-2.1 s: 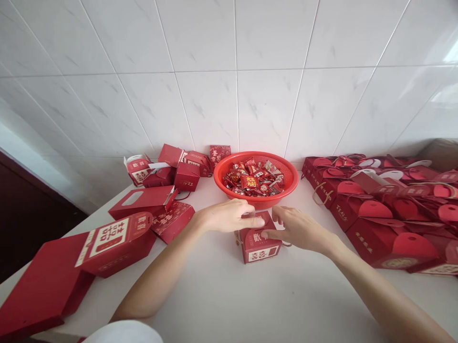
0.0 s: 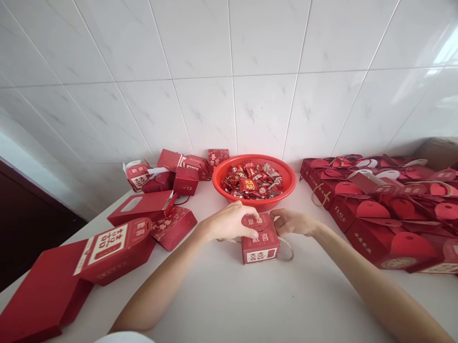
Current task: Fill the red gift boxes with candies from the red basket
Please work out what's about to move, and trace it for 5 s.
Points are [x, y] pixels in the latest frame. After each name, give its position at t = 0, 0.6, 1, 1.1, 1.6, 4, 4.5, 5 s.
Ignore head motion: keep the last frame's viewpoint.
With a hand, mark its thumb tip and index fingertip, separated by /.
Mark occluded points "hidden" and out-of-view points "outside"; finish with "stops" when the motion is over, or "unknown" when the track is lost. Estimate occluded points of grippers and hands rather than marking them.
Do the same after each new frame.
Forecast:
small red gift box with cream label and gold rope handles: [259, 239] [257, 236] [274, 237] [272, 240] [304, 222] [444, 283] stops
red gift box with round gold emblem and red cord handles: [185, 181] [185, 181] [185, 181] [185, 181] [185, 181] [186, 183] [213, 198] [248, 242]
left hand: [259, 238]/[256, 221] [262, 226]/[266, 207] [278, 229]/[285, 185] [283, 236]/[289, 187] [270, 224]/[282, 201] [205, 174]/[181, 159] [205, 155]/[211, 166] [251, 200]/[255, 209]
right hand: [277, 238]/[272, 227] [283, 201]/[279, 195] [273, 218]/[274, 199] [271, 218]/[272, 199] [342, 188]/[345, 185] [298, 233]/[294, 238] [267, 208]/[270, 177] [264, 207]/[272, 220]

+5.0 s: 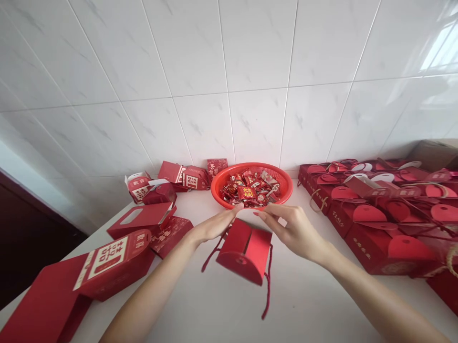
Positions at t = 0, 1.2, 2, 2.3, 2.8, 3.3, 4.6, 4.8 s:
red gift box with round gold emblem and red cord handles: [245, 251] [254, 255] [252, 255] [250, 254] [253, 246] [255, 255] [252, 247] [252, 247]
left hand: [247, 208]/[252, 217] [238, 230]/[243, 230] [255, 264]/[249, 215] [255, 267]/[247, 213] [237, 264]/[256, 233] [261, 272]/[256, 231] [244, 194]/[246, 194] [248, 191]/[250, 191]
right hand: [259, 214]/[267, 228] [247, 254]/[260, 258] [260, 261]/[260, 239] [260, 252]/[253, 219] [259, 259]/[252, 215] [268, 270]/[246, 220] [260, 188]/[263, 184] [260, 189]/[262, 187]

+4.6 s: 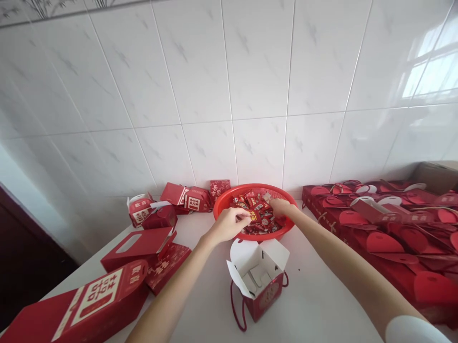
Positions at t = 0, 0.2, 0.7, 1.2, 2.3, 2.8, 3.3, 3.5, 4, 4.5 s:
handful of wrapped candies: hidden [269, 197] [272, 201] [267, 205] [280, 192] [280, 191] [283, 192] [283, 191] [281, 191] [289, 191]
left hand: [250, 219]/[252, 219] [253, 215]/[255, 215] [262, 216]/[268, 216] [266, 224]/[267, 218] [268, 228]/[265, 221] [253, 201]/[258, 197] [259, 211]/[265, 210] [257, 222]/[264, 217] [263, 189]/[265, 186] [266, 208]/[272, 209]
right hand: [265, 211]/[267, 207] [264, 211]/[267, 209] [270, 199]/[274, 195] [265, 206]/[270, 209] [272, 190]/[276, 192] [272, 193]/[274, 192] [274, 191]/[276, 191] [274, 192]/[276, 192] [272, 190]/[273, 190] [279, 186]/[283, 188]

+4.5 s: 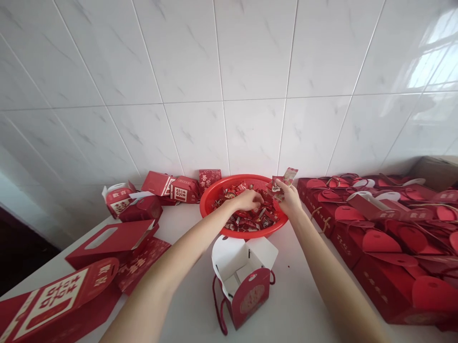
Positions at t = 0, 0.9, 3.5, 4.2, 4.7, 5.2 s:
handful of wrapped candies: [283, 184] [281, 184] [234, 241] [237, 271] [233, 279] hidden
left hand: [258, 202]/[264, 203] [267, 200]/[267, 199] unknown
right hand: [272, 178]/[277, 181] [271, 179]/[275, 181] [231, 249]/[231, 247] [238, 263]/[228, 261] [236, 285]/[245, 297] [232, 284]/[242, 295]

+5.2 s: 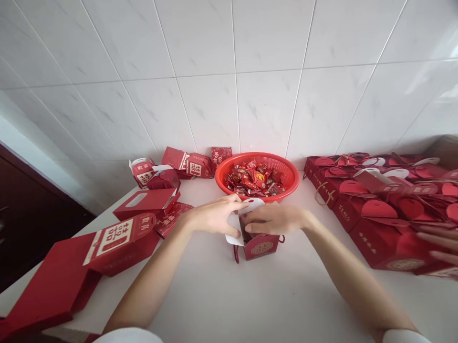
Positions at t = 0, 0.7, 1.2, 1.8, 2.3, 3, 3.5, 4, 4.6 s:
red gift box with round gold emblem and red cord handles: [258, 235] [259, 237] [259, 238] [260, 238] [260, 235] [261, 237] [269, 234] [281, 229] outside
left hand: [239, 236]/[250, 214] [241, 219]/[255, 208] [247, 220]/[258, 199] [261, 218]/[249, 226] [257, 233]/[254, 222] [256, 228]/[261, 220] [262, 204]/[269, 180] [271, 221]/[277, 186] [247, 185]/[244, 181]
right hand: [247, 229]/[254, 238] [269, 226]/[273, 229] [271, 236]/[274, 231] [267, 226]/[278, 221] [279, 230]/[271, 227] [269, 202]/[272, 205] [259, 205]/[272, 209] [295, 200]/[301, 210] outside

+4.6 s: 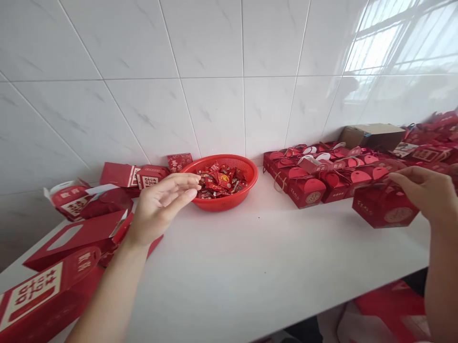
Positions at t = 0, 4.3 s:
right hand: [386, 178]/[390, 178] [262, 217]/[259, 219]

